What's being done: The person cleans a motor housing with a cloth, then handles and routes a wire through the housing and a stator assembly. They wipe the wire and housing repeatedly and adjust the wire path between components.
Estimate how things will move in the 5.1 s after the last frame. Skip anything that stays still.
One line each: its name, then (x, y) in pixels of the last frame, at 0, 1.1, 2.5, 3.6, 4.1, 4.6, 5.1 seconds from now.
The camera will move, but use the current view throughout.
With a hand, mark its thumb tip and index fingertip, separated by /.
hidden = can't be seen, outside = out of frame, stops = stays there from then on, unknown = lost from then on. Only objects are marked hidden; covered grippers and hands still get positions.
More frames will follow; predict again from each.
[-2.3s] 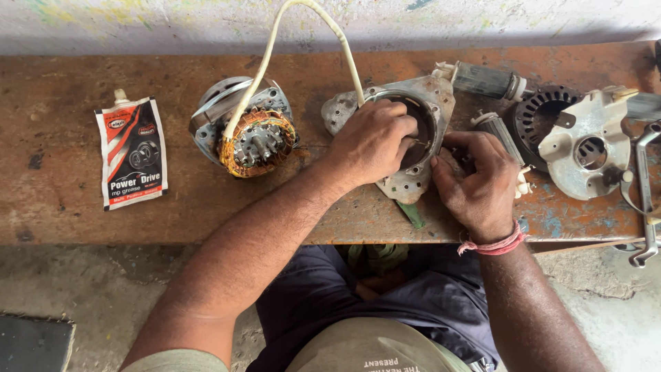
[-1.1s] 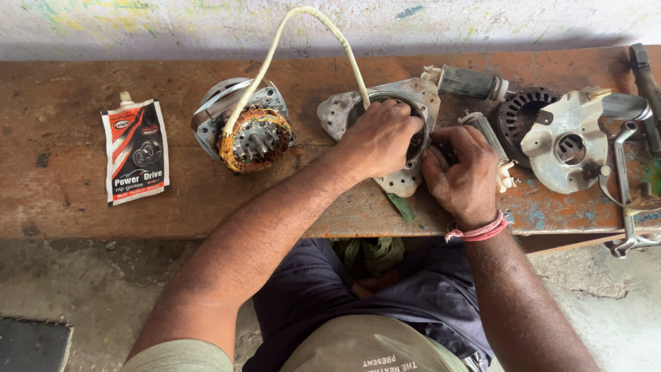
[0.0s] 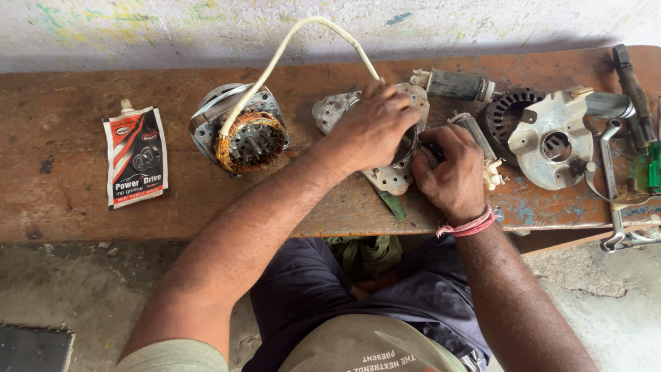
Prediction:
white sleeved stator wire: (341, 32) (326, 44) (327, 55) (322, 63) (314, 73) (317, 69) (320, 66)
left hand: (395, 137)/(413, 117) (382, 137)/(385, 129) (385, 138)/(397, 130) (403, 140)/(398, 134) (393, 145)/(393, 135) (386, 148)/(390, 140) (393, 148)/(395, 142)

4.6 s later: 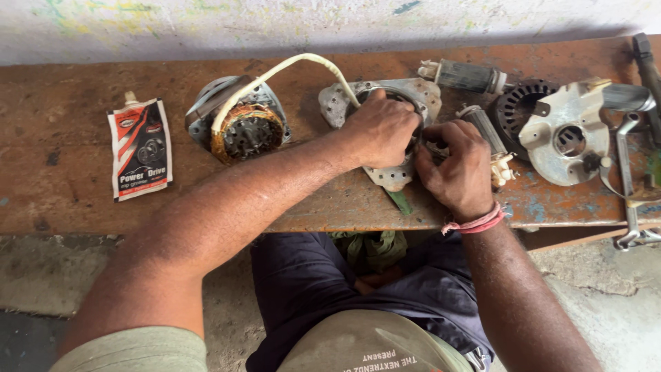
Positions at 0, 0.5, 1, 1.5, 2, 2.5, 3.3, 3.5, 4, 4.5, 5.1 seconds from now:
left hand: (393, 142)/(397, 134) (399, 142)/(401, 136) (395, 138)/(408, 131) (402, 144)/(419, 130) (410, 152)/(420, 136) (409, 152)/(419, 128) (409, 146)/(418, 130) (408, 141)/(418, 124) (409, 138)/(428, 109) (412, 139)/(435, 93) (403, 138)/(405, 129)
right hand: (426, 150)/(429, 134) (426, 151)/(432, 135) (429, 155)/(433, 126) (402, 180)/(431, 129) (405, 187)/(434, 133) (400, 188)/(433, 121) (398, 184)/(429, 117) (398, 186)/(427, 119) (398, 181)/(431, 115) (400, 178)/(428, 119) (400, 176)/(430, 114)

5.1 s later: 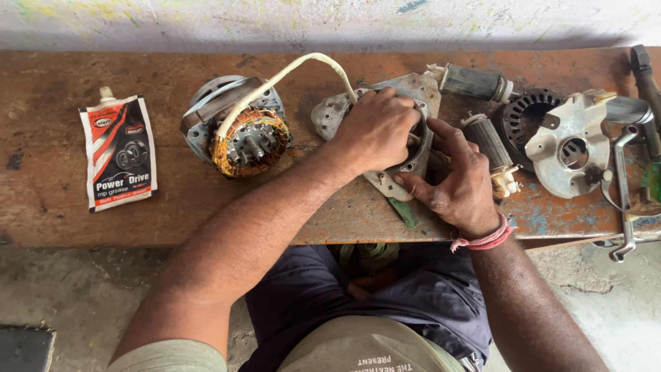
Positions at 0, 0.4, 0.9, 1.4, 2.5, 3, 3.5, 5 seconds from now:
triangular metal motor housing: (386, 130) (388, 130) (388, 128) (391, 115) (392, 108) (389, 108) (385, 108) (390, 77)
white sleeved stator wire: (326, 59) (324, 68) (322, 63) (321, 62) (320, 69) (314, 76) (314, 75) (316, 62)
left hand: (398, 139)/(400, 131) (397, 143)/(402, 137) (397, 141)/(408, 126) (404, 121)/(402, 113) (400, 112)/(403, 107) (401, 114)/(407, 106) (391, 120)/(394, 114) (390, 116)/(391, 99)
right hand: (397, 180)/(429, 118) (395, 181)/(426, 119) (415, 162)/(445, 118) (423, 157)/(427, 151) (417, 118)/(419, 107) (413, 119)/(418, 107) (406, 132)/(409, 110) (391, 130)/(417, 75)

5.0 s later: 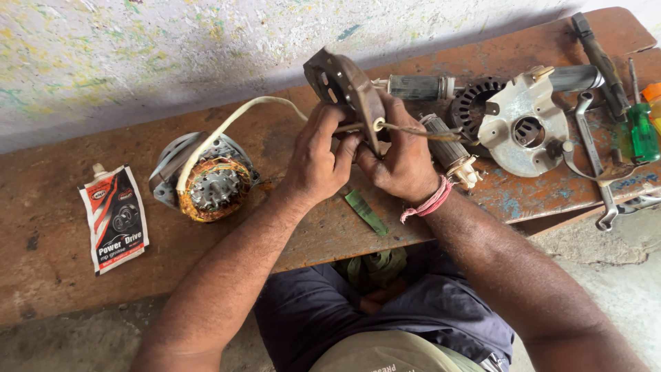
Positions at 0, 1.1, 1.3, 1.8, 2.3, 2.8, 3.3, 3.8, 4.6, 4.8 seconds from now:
triangular metal motor housing: (347, 97) (334, 107) (333, 108) (332, 107) (331, 109) (333, 105) (322, 111) stops
white sleeved stator wire: (277, 99) (269, 113) (267, 111) (274, 114) (270, 115) (269, 119) (267, 122) stops
left hand: (357, 131)/(354, 116) (347, 133)/(350, 125) (347, 133)/(352, 123) (343, 135)/(348, 122) (349, 138)/(356, 127) (348, 141)/(349, 137) (343, 141)/(346, 138) (342, 147)/(341, 142) (341, 145)/(345, 134) (344, 145)/(350, 131)
right hand: (361, 144)/(370, 90) (358, 157)/(356, 99) (352, 157)/(354, 101) (351, 159)/(350, 108) (350, 165)/(350, 123) (351, 162)/(350, 118) (341, 170)/(342, 116) (337, 166)/(338, 118) (343, 168)/(342, 127) (342, 167)/(342, 126)

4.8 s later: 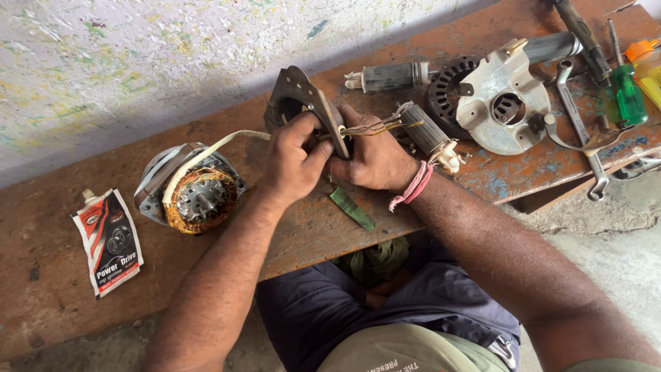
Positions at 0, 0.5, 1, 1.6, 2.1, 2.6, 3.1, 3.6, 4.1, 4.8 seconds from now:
triangular metal motor housing: (308, 109) (307, 107) (306, 108) (306, 109) (306, 113) (307, 107) (322, 107) (326, 119) (327, 123) (331, 124)
white sleeved stator wire: (250, 132) (253, 131) (251, 131) (248, 131) (247, 132) (246, 131) (248, 126) (248, 102) (255, 102) (260, 86)
left hand: (330, 142)/(334, 127) (331, 139)/(333, 122) (328, 142)/(331, 127) (334, 136)/(331, 119) (328, 141)/(326, 115) (324, 132)/(322, 110) (336, 125)/(333, 110) (341, 139)/(347, 130) (346, 145)/(351, 132) (355, 138)/(355, 123)
right hand: (330, 165)/(325, 123) (331, 164)/(326, 121) (326, 172)/(322, 116) (321, 173)/(317, 118) (320, 176)/(318, 121) (322, 164)/(327, 111) (337, 129)/(347, 123) (358, 139)/(370, 136) (366, 129)/(365, 98) (356, 164)/(357, 91)

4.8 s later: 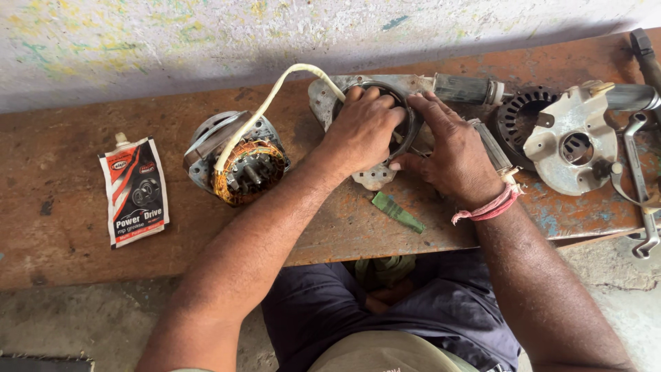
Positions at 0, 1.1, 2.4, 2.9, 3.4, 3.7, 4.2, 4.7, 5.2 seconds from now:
left hand: (389, 141)/(393, 126) (394, 165)/(392, 128) (389, 142)/(395, 128) (385, 145)/(391, 134) (394, 159)/(393, 129) (387, 144)/(393, 129) (381, 138)/(388, 128) (394, 157)/(384, 130) (391, 155)/(384, 131)

